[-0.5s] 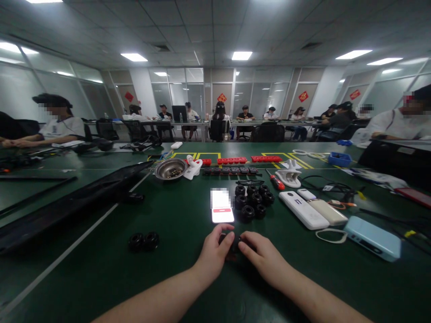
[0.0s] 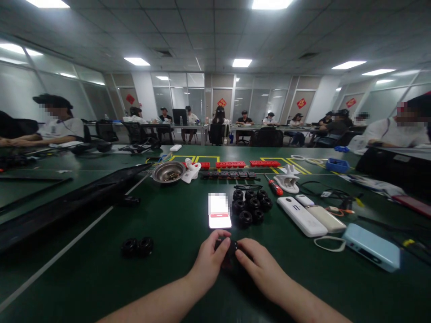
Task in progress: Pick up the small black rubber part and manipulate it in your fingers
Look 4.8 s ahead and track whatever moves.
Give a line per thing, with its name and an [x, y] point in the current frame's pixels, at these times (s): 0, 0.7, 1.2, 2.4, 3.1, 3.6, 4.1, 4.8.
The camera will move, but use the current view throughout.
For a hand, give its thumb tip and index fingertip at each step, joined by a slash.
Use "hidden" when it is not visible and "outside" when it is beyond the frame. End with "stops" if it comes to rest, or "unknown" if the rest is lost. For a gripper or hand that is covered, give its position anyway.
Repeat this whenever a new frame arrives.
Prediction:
right hand: [235, 251]/[235, 256] [236, 258]/[233, 247] [235, 261]/[231, 245] [234, 263]/[232, 243] [235, 254]/[235, 254] [235, 255]/[234, 253] [234, 257]/[233, 251] [235, 262]/[230, 242]

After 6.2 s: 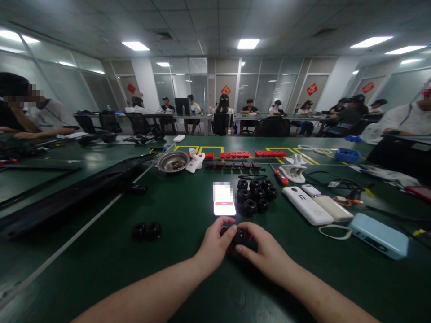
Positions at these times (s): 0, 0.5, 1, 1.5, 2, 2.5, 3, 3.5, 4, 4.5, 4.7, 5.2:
right hand: [239, 247]/[236, 231] [238, 249]/[235, 231] [240, 247]/[237, 230] [240, 248]/[237, 230] [239, 248]/[237, 234] [239, 243]/[237, 234] [239, 242]/[237, 236] [239, 244]/[237, 236] [240, 242]/[239, 237] [240, 240]/[240, 239] [240, 247]/[236, 229] [241, 247]/[238, 231]

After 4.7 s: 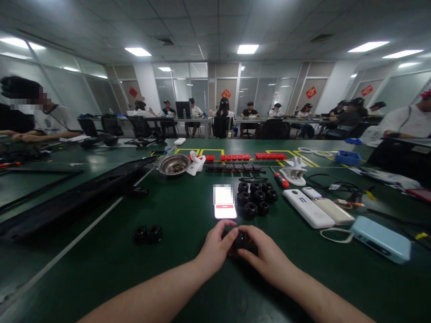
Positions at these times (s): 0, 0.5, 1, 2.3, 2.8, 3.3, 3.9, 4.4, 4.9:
right hand: [241, 251]/[236, 232] [241, 250]/[238, 234] [241, 249]/[238, 235] [241, 244]/[239, 241] [240, 244]/[238, 240] [240, 245]/[239, 243] [241, 245]/[238, 237] stops

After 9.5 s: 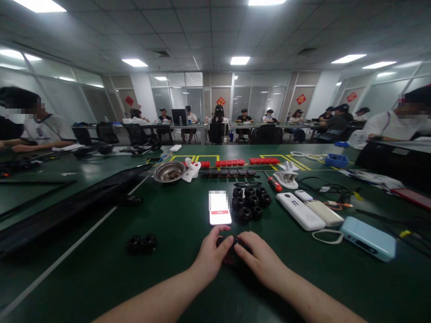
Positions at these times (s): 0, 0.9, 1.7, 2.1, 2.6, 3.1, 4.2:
small black rubber wheel assembly: [232, 247] [233, 247] [233, 247] [232, 247] [232, 246] [231, 246] [281, 223]
left hand: [232, 235]/[230, 231] [232, 237]/[231, 232] [232, 237]/[231, 232] [232, 236]/[231, 231] [232, 236]/[230, 231] [230, 234]/[231, 231] [247, 279]/[243, 243]
right hand: [235, 246]/[234, 246] [235, 253]/[232, 239] [235, 251]/[232, 243] [235, 247]/[235, 248] [235, 247]/[233, 242] [233, 249]/[232, 246] [275, 225]/[274, 219]

